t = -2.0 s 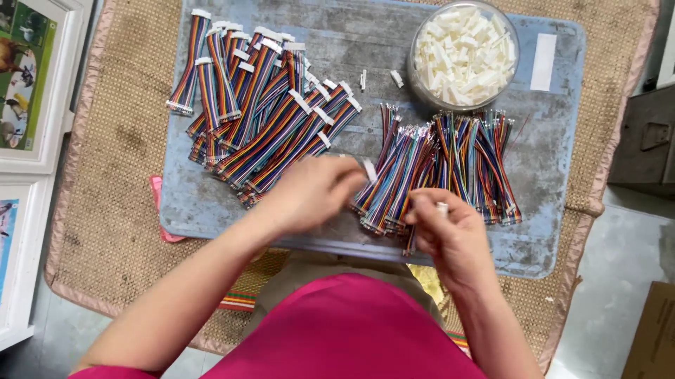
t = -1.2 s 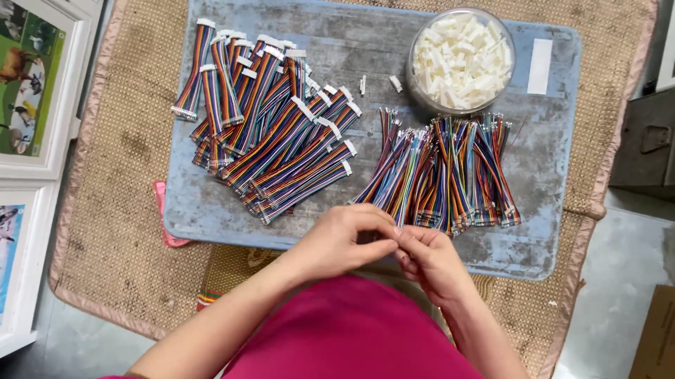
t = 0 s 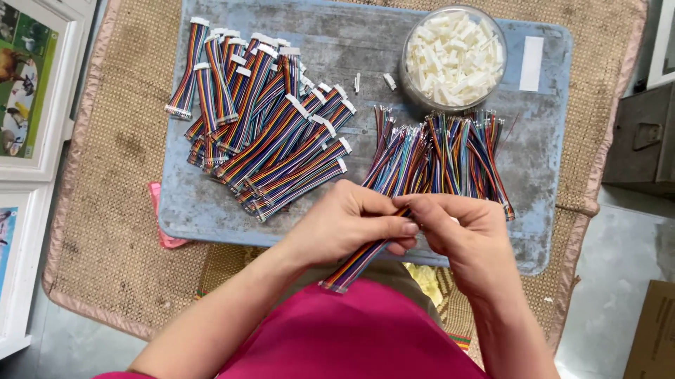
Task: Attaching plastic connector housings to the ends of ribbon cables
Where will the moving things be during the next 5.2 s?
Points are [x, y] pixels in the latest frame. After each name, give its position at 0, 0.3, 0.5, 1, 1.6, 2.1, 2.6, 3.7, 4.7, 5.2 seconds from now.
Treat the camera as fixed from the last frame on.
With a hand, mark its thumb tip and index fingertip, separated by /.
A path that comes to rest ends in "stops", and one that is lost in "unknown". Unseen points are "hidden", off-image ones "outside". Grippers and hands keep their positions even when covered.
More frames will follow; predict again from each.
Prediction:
rainbow ribbon cable: [364, 256] [359, 256] [355, 255] [359, 250] [350, 237] [342, 256] [342, 253] [333, 248] stops
white plastic connector housing: hidden hidden hidden hidden [419, 217] [409, 213] [388, 226] [401, 240] stops
handful of white connector housings: [454, 221] hidden hidden hidden [416, 237] [419, 243] hidden hidden [434, 244] [437, 250]
left hand: [413, 229]/[414, 238] [410, 231]/[413, 243] [406, 226]/[410, 242] [402, 226]/[401, 235] [385, 205]/[390, 210] [381, 245]/[385, 245] [383, 242]/[388, 252] [381, 252]/[382, 258] [379, 250]/[382, 255] [384, 251]/[374, 258]
right hand: [416, 199]/[397, 201] [417, 196]/[401, 203] [414, 195]/[384, 201] [415, 195]/[399, 211] [437, 199]/[400, 180] [414, 216]/[398, 197] [397, 248]/[378, 218] [408, 246]/[394, 231] [405, 240]/[397, 227] [400, 245]/[400, 234]

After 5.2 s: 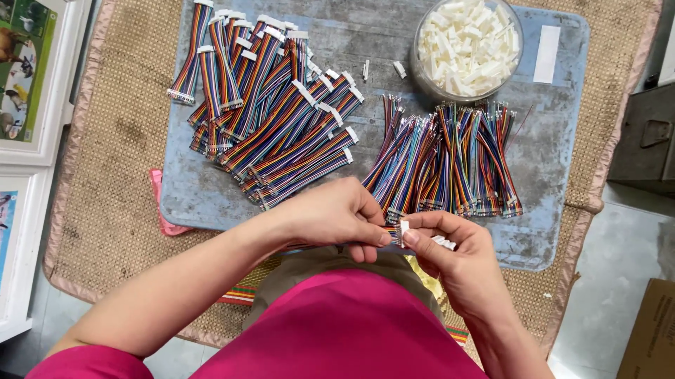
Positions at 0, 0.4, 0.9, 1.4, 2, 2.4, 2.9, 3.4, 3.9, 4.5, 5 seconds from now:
rainbow ribbon cable: [340, 242] [340, 243] [337, 240] [343, 239] [342, 238] [347, 230] [338, 225] [339, 218] [322, 161] [301, 151] [301, 151]
white plastic connector housing: [404, 232] [405, 230] [397, 225] [400, 226] [402, 226] [406, 221] [398, 224] [394, 216] [365, 142] [342, 124] [342, 124]
handful of white connector housings: [443, 242] [444, 240] [427, 234] [426, 228] [428, 228] [430, 224] [429, 233] [424, 228] hidden hidden hidden
left hand: [389, 242]/[379, 250] [392, 240]/[381, 249] [392, 234]/[380, 249] [373, 219]/[373, 227] [378, 218]/[367, 226] [382, 221]/[367, 230] [384, 220]/[366, 227] [384, 223]/[368, 233] [346, 151]/[357, 148] [372, 218]/[357, 225] [387, 242]/[390, 210]
right hand: [405, 236]/[405, 226] [407, 235]/[407, 224] [399, 232]/[398, 223] [401, 230]/[400, 220] [405, 230]/[401, 222] [407, 224]/[408, 217] [397, 228]/[400, 225] [395, 220]/[396, 214] [436, 195]/[425, 188] [391, 231]/[397, 259] [387, 253]/[392, 266]

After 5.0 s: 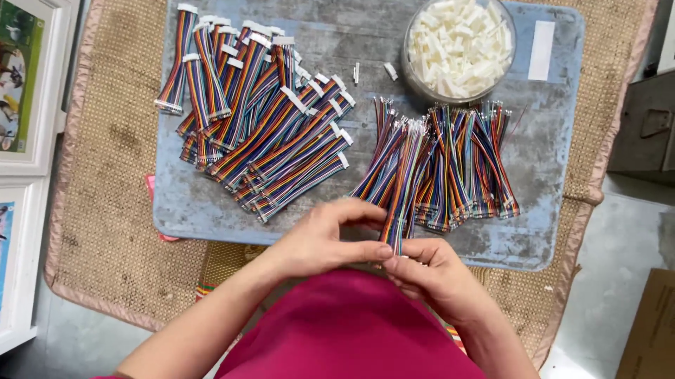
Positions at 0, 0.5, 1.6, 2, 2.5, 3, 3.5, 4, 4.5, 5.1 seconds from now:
rainbow ribbon cable: [404, 189] [375, 204] [363, 274] [363, 268] [364, 275] [364, 269] [348, 240] [340, 253] [334, 257] [331, 253]
white plastic connector housing: hidden hidden hidden hidden [426, 235] [420, 220] [415, 208] [411, 224] [407, 241] [408, 242]
handful of white connector housings: hidden hidden hidden hidden hidden hidden [429, 249] [431, 260] [433, 273] hidden
left hand: [385, 253]/[388, 218] [385, 177]/[395, 184] [404, 254]/[401, 267] [407, 248]/[405, 259] [402, 251]/[410, 262] [408, 240]/[410, 259] [383, 219]/[389, 223] [384, 250]/[395, 254] [388, 256]/[384, 268] [388, 255]/[380, 265]
right hand: [385, 262]/[391, 275] [370, 277]/[358, 279] [405, 214]/[412, 245] [420, 217]/[422, 248] [445, 203]/[404, 228] [407, 211]/[403, 217] [413, 224]/[399, 194] [397, 253]/[382, 247] [412, 251]/[393, 229] [415, 252]/[400, 229]

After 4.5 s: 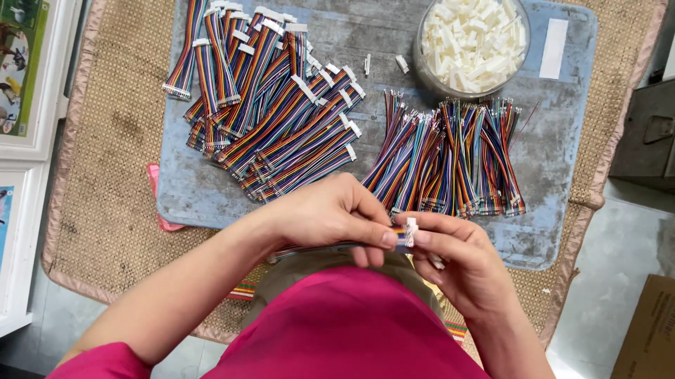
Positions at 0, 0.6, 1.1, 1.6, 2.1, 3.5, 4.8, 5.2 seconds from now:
rainbow ribbon cable: [340, 244] [337, 241] [337, 237] [339, 233] [343, 222] [336, 211] [338, 212] [293, 143]
white plastic connector housing: [411, 231] [413, 233] [413, 225] [412, 219] [406, 214] [397, 210] [399, 206] [334, 108]
handful of white connector housings: [437, 262] hidden hidden [450, 235] [441, 235] hidden hidden hidden
left hand: [395, 243]/[390, 256] [394, 241]/[385, 252] [397, 239]/[381, 249] [395, 231]/[384, 243] [390, 225]/[375, 244] [380, 219]/[368, 222] [382, 218]/[370, 220] [397, 213]/[382, 203]
right hand: [416, 240]/[397, 219] [420, 242]/[404, 218] [416, 237]/[404, 213] [413, 231]/[408, 215] [402, 231]/[403, 217] [393, 220]/[389, 211] [396, 214]/[391, 205] [414, 223]/[416, 225]

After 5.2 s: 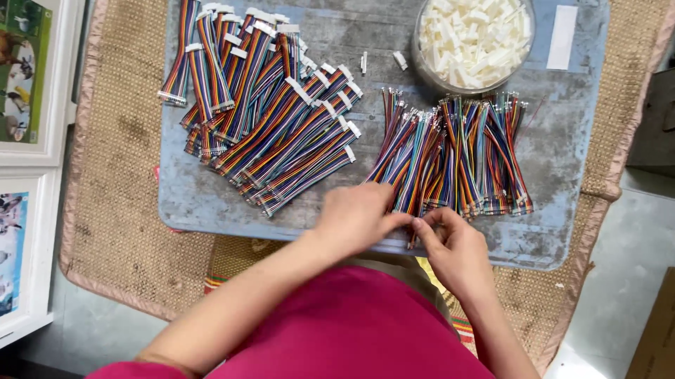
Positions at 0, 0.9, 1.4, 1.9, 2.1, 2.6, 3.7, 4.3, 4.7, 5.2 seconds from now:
rainbow ribbon cable: [410, 174] [410, 203] [407, 178] [377, 248] [376, 258] [370, 258] [365, 255] [359, 245] [347, 239] [341, 263]
white plastic connector housing: hidden hidden hidden hidden hidden hidden hidden hidden [410, 210] [392, 233]
left hand: [397, 214]/[382, 203] [399, 197]/[430, 196] [422, 211]/[432, 217] [429, 210]/[425, 224] [431, 229]/[420, 243] [420, 225]/[424, 236] [413, 222]/[420, 232] [406, 209]/[406, 223] [387, 214]/[396, 222] [390, 252]/[391, 263]
right hand: [416, 222]/[418, 225] [425, 285]/[396, 292] [402, 252]/[386, 261] [450, 217]/[426, 208] [427, 203]/[419, 197] [436, 189]/[412, 200] [427, 191]/[394, 199] [428, 184]/[399, 218] [416, 215]/[408, 184] [404, 243]/[391, 201]

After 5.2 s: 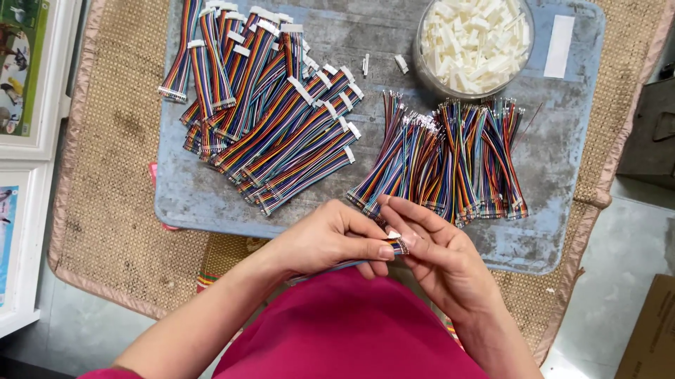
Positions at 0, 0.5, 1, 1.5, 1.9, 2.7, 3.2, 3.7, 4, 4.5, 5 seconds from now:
rainbow ribbon cable: [343, 263] [337, 257] [335, 257] [335, 254] [336, 253] [339, 250] [340, 242] [344, 245] [347, 242] [345, 228] [331, 223]
white plastic connector housing: [393, 235] [406, 245] [405, 250] [408, 248] [406, 247] [404, 246] [406, 235] [407, 238] [407, 235] [406, 227] [398, 223]
handful of white connector housings: hidden hidden hidden hidden hidden [437, 256] [440, 248] [438, 248] [437, 248] [435, 239] hidden
left hand: [391, 253]/[391, 264] [391, 258]/[391, 265] [387, 262]/[383, 268] [393, 260]/[382, 266] [392, 260]/[379, 267] [392, 258]/[378, 266] [400, 238]/[391, 247] [390, 227]/[381, 241] [387, 237]/[371, 256] [398, 233]/[378, 237] [387, 232]/[366, 233]
right hand: [405, 245]/[393, 203] [413, 250]/[400, 235] [411, 259]/[399, 242] [412, 257]/[403, 238] [413, 254]/[404, 238] [407, 255]/[404, 243] [406, 244]/[407, 234] [407, 246]/[404, 234] [405, 244]/[407, 234] [408, 235]/[406, 226] [400, 230]/[399, 223]

